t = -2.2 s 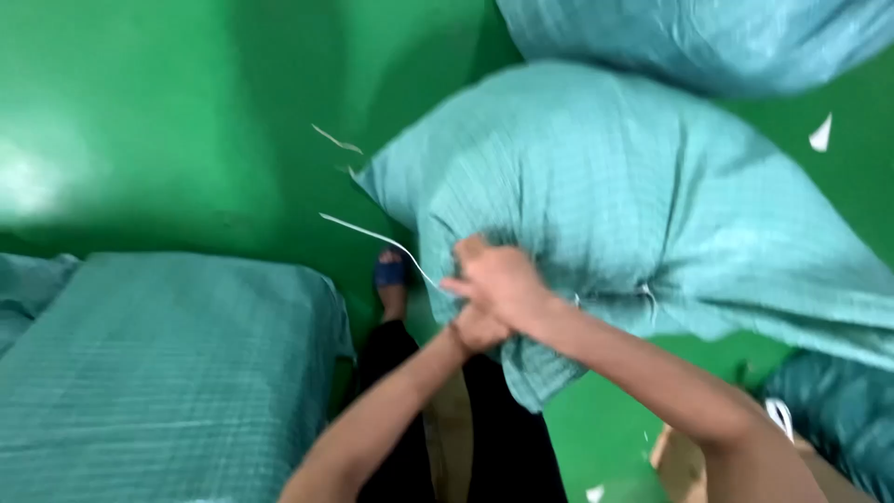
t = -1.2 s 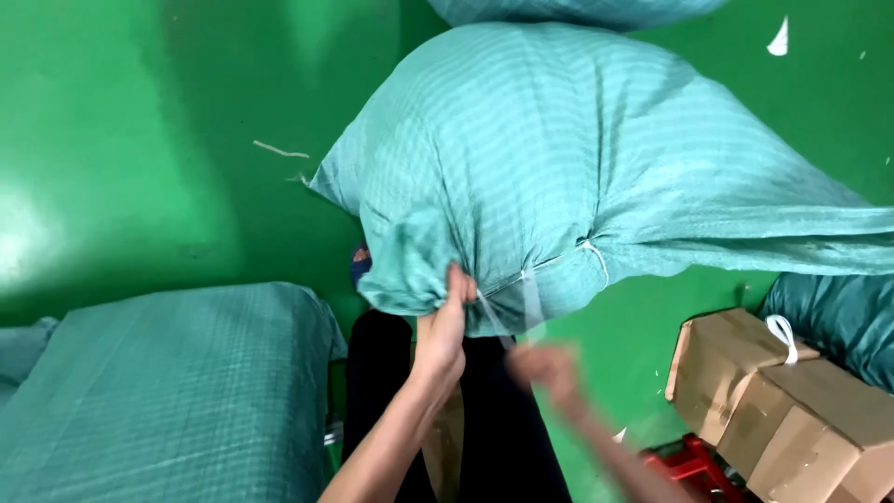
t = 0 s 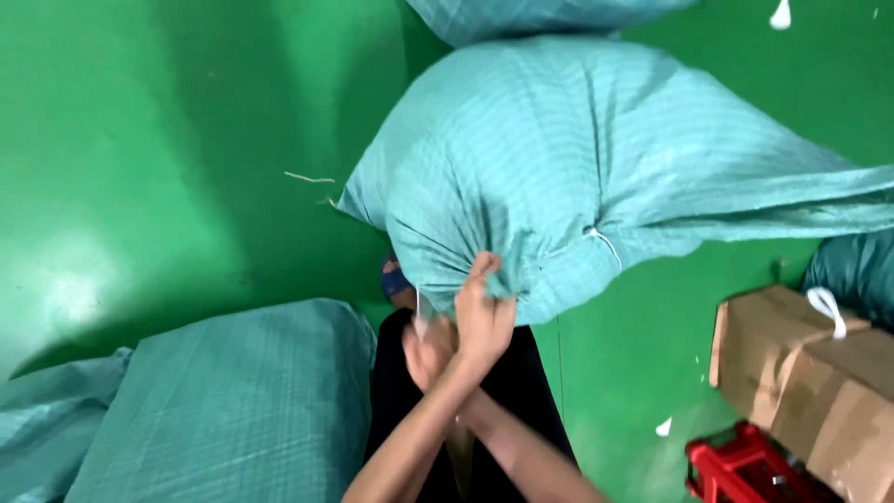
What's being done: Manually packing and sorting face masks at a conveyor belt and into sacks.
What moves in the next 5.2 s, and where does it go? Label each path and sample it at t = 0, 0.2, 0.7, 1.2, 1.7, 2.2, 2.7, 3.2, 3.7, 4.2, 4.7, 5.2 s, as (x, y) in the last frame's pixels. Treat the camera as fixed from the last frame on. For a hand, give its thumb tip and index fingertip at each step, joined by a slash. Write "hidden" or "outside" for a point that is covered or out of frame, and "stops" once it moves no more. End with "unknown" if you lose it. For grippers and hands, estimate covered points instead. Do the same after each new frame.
large light teal woven sack: (538, 168) (543, 171) (538, 167) (571, 168) (569, 176) (572, 177) (579, 169) (569, 187) (612, 190) (559, 205) (616, 226) (570, 225)
white tying string: (419, 307) (356, 262) (554, 253) (379, 303) (555, 278) (550, 287) (554, 286) (558, 274) (655, 278) stops
left hand: (504, 272)/(487, 260) (456, 370)/(428, 345) (445, 269)/(453, 264) (528, 365)/(535, 348) (500, 302)/(515, 283) (524, 277)/(530, 278) (494, 282)/(499, 294) (543, 278)/(543, 267) (662, 285)/(687, 207) (644, 188)/(633, 151) (743, 270)/(755, 255) (736, 291)/(733, 247)
right hand: (420, 327)/(424, 320) (364, 284)/(384, 298) (455, 237)/(465, 259) (398, 294)/(400, 293) (544, 286)/(531, 276) (526, 301)/(527, 293) (519, 307)/(536, 291) (453, 334)/(462, 353) (613, 335)/(611, 332) (635, 195)/(642, 175) (784, 275)/(779, 249) (690, 241)/(678, 240)

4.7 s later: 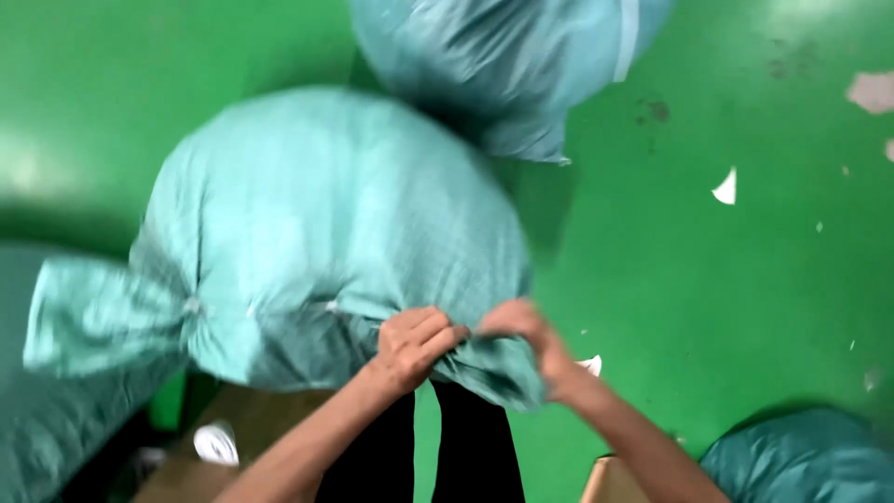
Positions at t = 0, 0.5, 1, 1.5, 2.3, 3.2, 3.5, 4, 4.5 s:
large light teal woven sack: (335, 238) (314, 227) (311, 224) (326, 244) (313, 284) (312, 343) (327, 303) (321, 326) (354, 292)
white tying string: (321, 306) (321, 306) (321, 306) (364, 312) (416, 353) (412, 313) (435, 286) (486, 341) (511, 262)
left hand: (452, 343)/(462, 329) (451, 370)/(448, 312) (474, 303)/(438, 247) (479, 276)/(468, 270) (468, 271)/(441, 269) (472, 302)/(459, 294) (472, 270)/(469, 266) (538, 342)/(494, 372) (467, 308)/(451, 305)
right hand: (492, 368)/(488, 332) (451, 304)/(436, 297) (428, 366)/(442, 309) (413, 361)/(408, 352) (387, 420)/(370, 422) (375, 297)/(376, 299) (511, 262)/(523, 265) (515, 393)/(514, 386) (527, 236)/(515, 245)

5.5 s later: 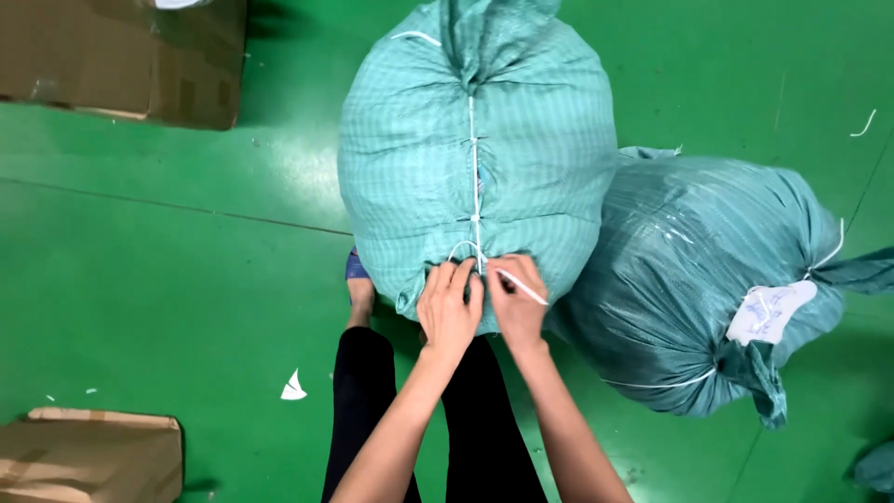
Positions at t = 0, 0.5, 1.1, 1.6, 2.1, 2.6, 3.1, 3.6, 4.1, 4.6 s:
white tying string: (483, 263) (477, 264) (479, 279) (482, 293) (501, 287) stops
orange tape dispenser: hidden hidden hidden hidden hidden outside outside (253, 106) (176, 177) (273, 271)
white mask with blue handwriting: hidden hidden hidden hidden hidden hidden hidden outside outside (490, 177)
left hand: (475, 276)/(473, 261) (474, 276)/(466, 266) (465, 293)/(463, 287) (473, 256)/(488, 239) (244, 243)/(253, 222) outside outside outside outside (514, 153)/(543, 131)
right hand: (488, 266)/(492, 261) (480, 274)/(476, 269) (490, 279)/(482, 267) (521, 338)/(509, 345) (362, 317)/(355, 303) outside outside (266, 103)/(280, 109) (185, 198)/(201, 190) (251, 285)/(286, 283)

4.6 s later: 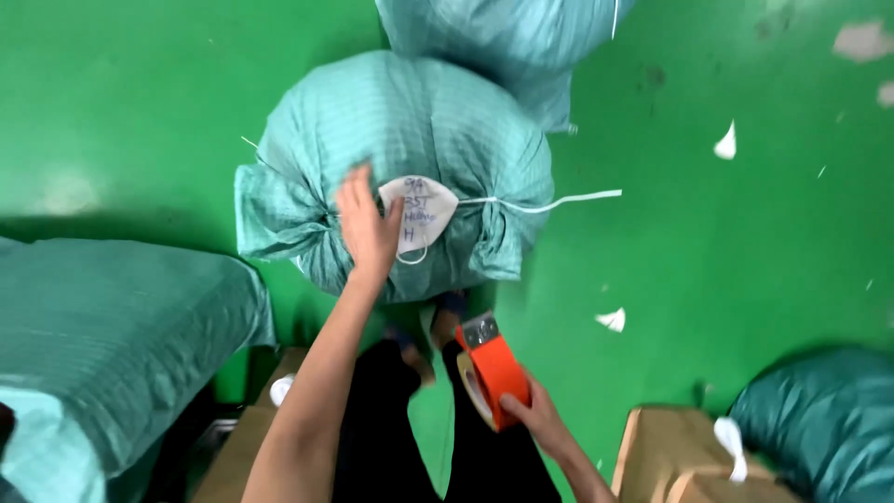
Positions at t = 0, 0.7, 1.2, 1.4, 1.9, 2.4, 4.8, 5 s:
orange tape dispenser: (492, 374) (417, 337) (437, 374) (426, 373) (423, 356) (422, 370) outside outside
white mask with blue handwriting: (416, 212) (433, 205) (433, 205) (433, 205) (433, 205) (433, 205) hidden hidden
left hand: (394, 197)/(374, 175) (402, 206)/(409, 201) unknown
right hand: (498, 396)/(503, 361) (410, 368)/(441, 339) (428, 396)/(449, 377) (422, 381)/(444, 360) (424, 373)/(447, 355) (417, 342)/(427, 343) outside outside

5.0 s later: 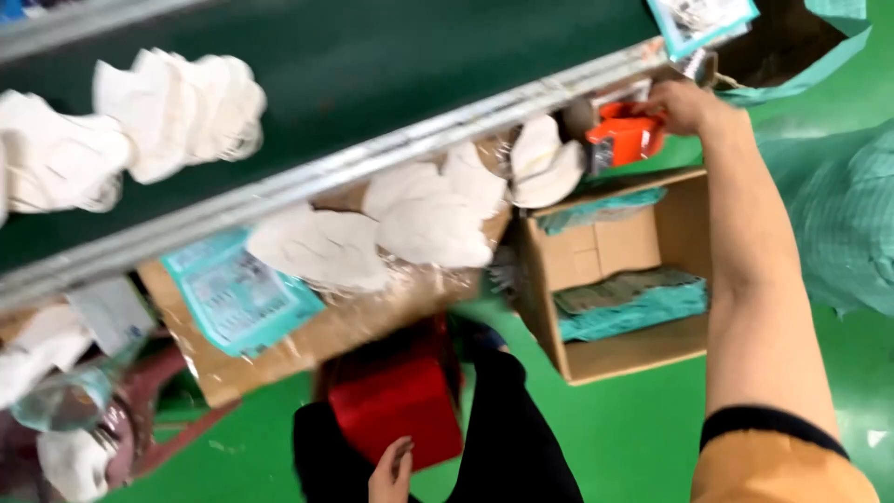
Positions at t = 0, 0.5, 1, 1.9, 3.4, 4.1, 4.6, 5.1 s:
orange tape dispenser: (624, 137) (653, 152) stops
stack of white masks: (182, 112) (234, 113) (394, 210) (429, 281) (352, 305) (366, 303) (345, 289) (358, 316)
teal printed mask pouch: (240, 293) (240, 293) (240, 293) (240, 293) (240, 293) (309, 314) (282, 315) (336, 366)
left hand: (406, 453)/(406, 439) (292, 148)/(219, 89) (420, 274)/(427, 262) (448, 326)/(431, 287) (295, 345)/(292, 331) (332, 373)/(306, 372) (322, 352)/(314, 336) (317, 416)/(303, 402)
right hand: (659, 136)/(636, 113) (469, 267)/(452, 245) (449, 305)/(475, 262) (439, 329)/(475, 258) (340, 318)/(337, 301) (367, 322)/(368, 303) (360, 341)/(353, 327) (365, 372)/(364, 355)

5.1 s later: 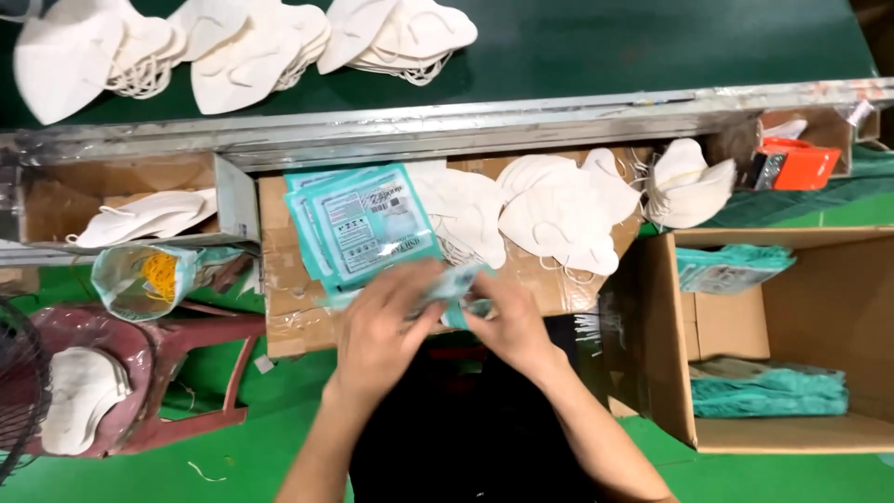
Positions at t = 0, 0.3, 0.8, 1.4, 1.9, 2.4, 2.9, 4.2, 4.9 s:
stack of white masks: (440, 284) (451, 299) (467, 341) (513, 265) hidden hidden hidden hidden hidden
teal printed mask pouch: (433, 291) (451, 298) (465, 333) (500, 272) (672, 37) stops
stack of white masks: (258, 53) (258, 53) (258, 53) (258, 53) (389, 22) (502, 270) (494, 278) (425, 290) (425, 293)
left hand: (432, 298)/(426, 268) (405, 291)/(402, 278) (420, 318)/(414, 309) (476, 237)/(468, 198) (411, 35)/(418, 15) (493, 312)/(454, 230) (486, 301)/(442, 237) (393, 282)/(402, 264) (392, 262)/(390, 251)
right hand: (461, 309)/(465, 288) (503, 272)/(504, 250) (507, 291)/(504, 289) (537, 241)/(541, 235) (579, 133)/(586, 99) (506, 279)/(511, 249) (494, 306)/(524, 229) (445, 268)/(440, 256) (426, 274)/(432, 261)

